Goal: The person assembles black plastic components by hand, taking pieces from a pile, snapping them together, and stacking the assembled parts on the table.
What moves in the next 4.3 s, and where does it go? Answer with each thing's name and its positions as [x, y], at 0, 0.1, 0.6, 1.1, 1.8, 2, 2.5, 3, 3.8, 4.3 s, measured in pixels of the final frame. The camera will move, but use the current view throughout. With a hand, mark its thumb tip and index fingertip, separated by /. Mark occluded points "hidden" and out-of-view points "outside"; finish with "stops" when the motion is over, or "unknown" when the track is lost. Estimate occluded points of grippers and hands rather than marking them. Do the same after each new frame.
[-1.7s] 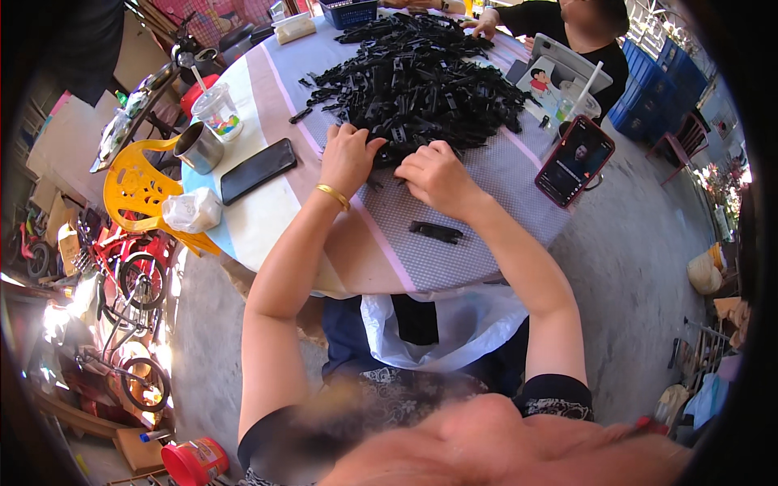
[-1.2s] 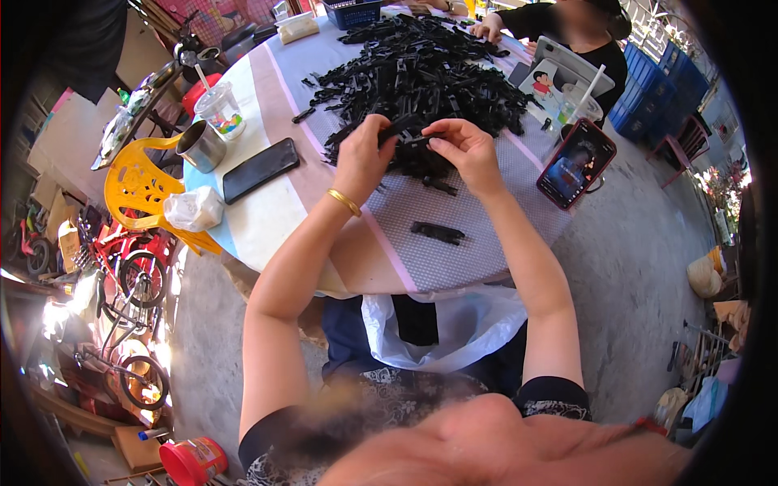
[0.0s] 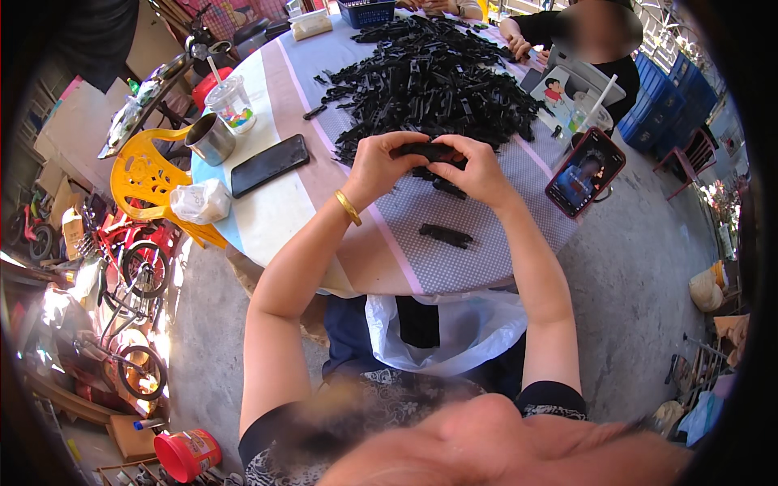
black plastic assembly: [425, 152] [425, 152] [426, 153] [438, 227] stops
black plastic assembly: hidden hidden hidden hidden [432, 133] [437, 137] [441, 140] [433, 157] stops
left hand: [418, 161]/[423, 138] [420, 160]/[424, 139] [422, 156]/[424, 136] [432, 171]/[441, 151] [420, 141]/[422, 136] [416, 145]/[425, 137] [415, 178]/[427, 166] [419, 145]/[427, 145] [424, 163]/[427, 148] [430, 167]/[432, 150]
right hand: [431, 167]/[436, 144] [433, 169]/[434, 143] [434, 163]/[441, 145] [451, 197]/[458, 187] [449, 135]/[453, 130] [453, 126]/[457, 124] [444, 141]/[448, 132] [435, 159]/[436, 147] [433, 165]/[435, 141] [440, 161]/[438, 143]

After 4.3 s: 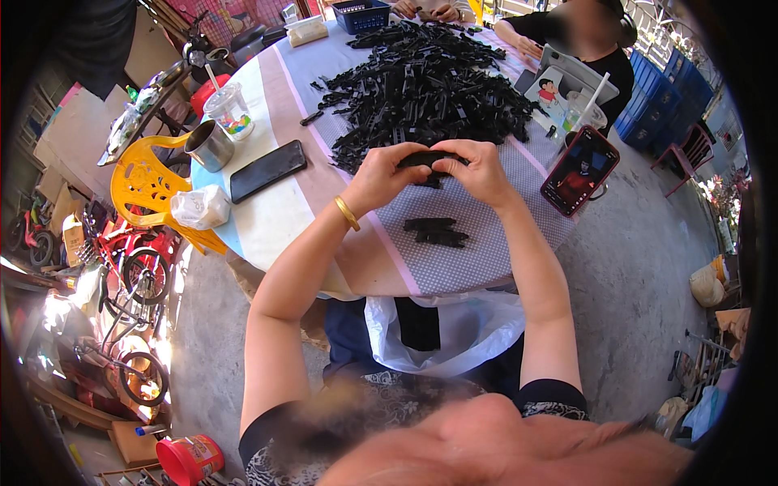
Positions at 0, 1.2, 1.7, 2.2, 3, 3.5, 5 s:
black plastic assembly: [429, 159] [434, 220] stops
black plastic assembly: hidden hidden [421, 149] [420, 148] [428, 169] [444, 215] [444, 215]
left hand: [425, 170]/[427, 153] [385, 134]/[383, 122] [414, 148]/[420, 145] [414, 159]/[411, 143] [422, 177]/[425, 162] [400, 158]/[397, 149] [420, 161]/[425, 149]
right hand: [435, 164]/[433, 146] [427, 172]/[425, 161] [434, 150]/[435, 138] [429, 152]/[441, 130] [439, 147]/[437, 141] [437, 182]/[438, 174] [424, 162]/[424, 145]

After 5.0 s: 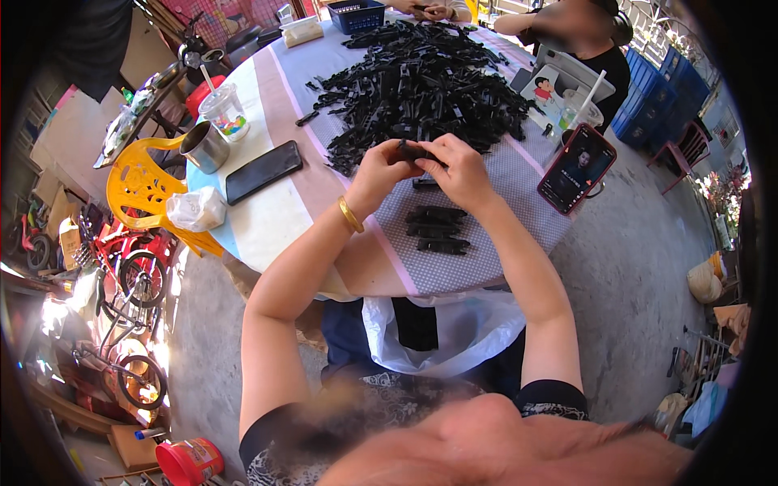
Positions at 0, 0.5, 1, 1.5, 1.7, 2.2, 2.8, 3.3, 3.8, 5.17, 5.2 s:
black plastic assembly: [415, 152] [419, 153] [410, 158] [428, 153] [421, 149] [426, 154] [444, 213] stops
small black plastic strip: [428, 183] [428, 183] [428, 183] [428, 183] [428, 183] [428, 183] [429, 185] [430, 153] [427, 155] hidden hidden
left hand: [415, 160]/[421, 148] [402, 151]/[407, 144] [398, 147]/[412, 150] [405, 147]/[411, 137] [411, 147]/[413, 130] [413, 159]/[414, 146] [426, 170]/[419, 166] [423, 174]/[426, 161] [419, 165]/[423, 153] [415, 163]/[415, 142] [416, 163]/[416, 142]
right hand: [420, 161]/[420, 144] [437, 141]/[440, 136] [428, 159]/[421, 153] [424, 157]/[423, 139] [423, 162]/[426, 138] [428, 163]/[433, 145] [433, 193]/[433, 180] [437, 149]/[433, 145] [431, 159]/[426, 147] [428, 166]/[428, 144] [429, 166]/[428, 143]

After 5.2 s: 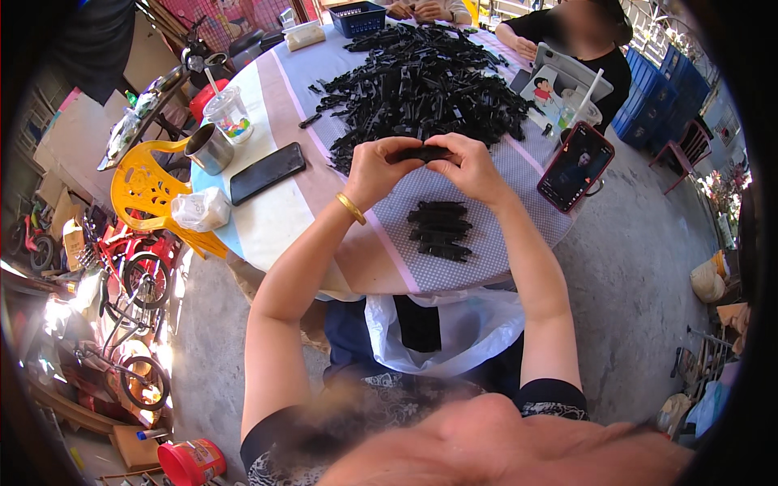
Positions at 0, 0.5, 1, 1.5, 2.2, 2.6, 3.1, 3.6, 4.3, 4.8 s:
black plastic assembly: [422, 153] [421, 153] [420, 157] [430, 208] stops
left hand: [416, 164]/[417, 143] [416, 164]/[414, 144] [411, 166]/[415, 148] [429, 213]/[436, 200] [415, 166]/[421, 157] [418, 166]/[417, 153] [407, 155]/[414, 141] [421, 161]/[426, 152] [411, 156]/[414, 137] [411, 162]/[413, 144]
right hand: [429, 167]/[428, 144] [428, 166]/[427, 144] [427, 169]/[429, 148] [445, 156]/[449, 145] [446, 154]/[441, 140] [445, 144]/[446, 121] [439, 142]/[433, 130] [428, 154]/[425, 149] [423, 164]/[428, 143] [424, 168]/[427, 146]

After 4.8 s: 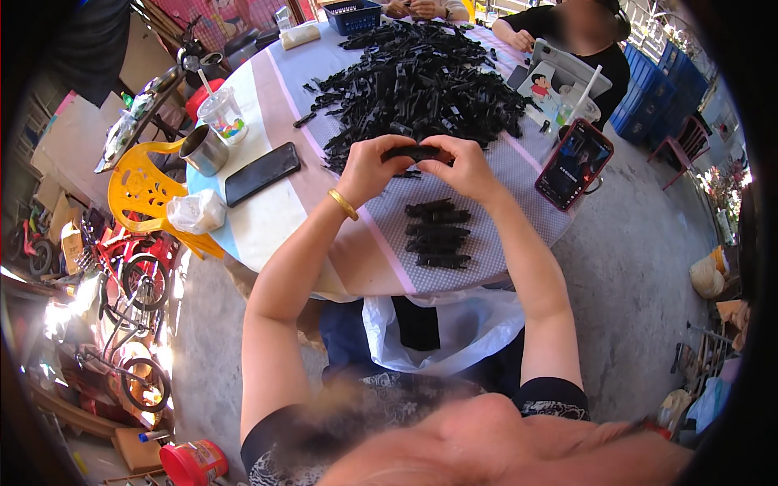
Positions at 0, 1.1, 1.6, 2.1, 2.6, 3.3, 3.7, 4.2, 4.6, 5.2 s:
black plastic assembly: [417, 153] [434, 210] stops
black plastic assembly: hidden hidden [338, 121] [396, 149] [413, 151] [413, 155] [435, 204] stops
left hand: [407, 161]/[410, 143] [408, 162]/[409, 160] [343, 126]/[340, 111] [405, 159]/[404, 139] [406, 156]/[408, 137] [410, 160]/[411, 145] [431, 188]/[426, 181] [336, 149]/[344, 144] [361, 127]/[357, 110] [383, 151]/[393, 130]
right hand: [420, 167]/[424, 145] [420, 182]/[415, 171] [415, 173]/[410, 166] [424, 155]/[421, 147] [418, 164]/[427, 142] [421, 162]/[432, 149] [440, 172]/[454, 159] [450, 143]/[448, 120] [435, 148]/[433, 136] [438, 143]/[442, 134]

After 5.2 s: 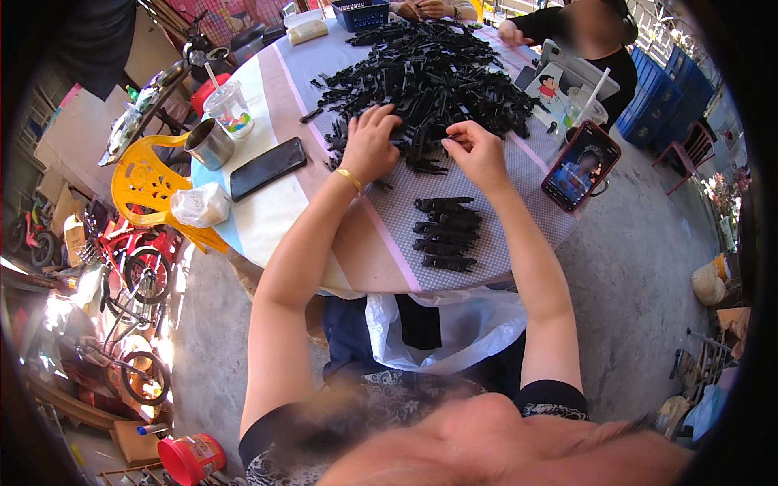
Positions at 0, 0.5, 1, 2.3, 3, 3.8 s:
black plastic assembly: hidden [396, 128] [412, 143] [420, 147] [428, 152] [418, 212]
left hand: [389, 147]/[399, 126] [398, 138]/[394, 117] [428, 154]/[416, 130] [417, 151]/[422, 135] [419, 159]/[424, 144] [411, 162]/[420, 151]
right hand: [444, 141]/[449, 131] [441, 140]/[445, 135] [432, 145]/[428, 138] [429, 158]/[438, 141] [431, 163]/[436, 145] [433, 184]/[436, 173]

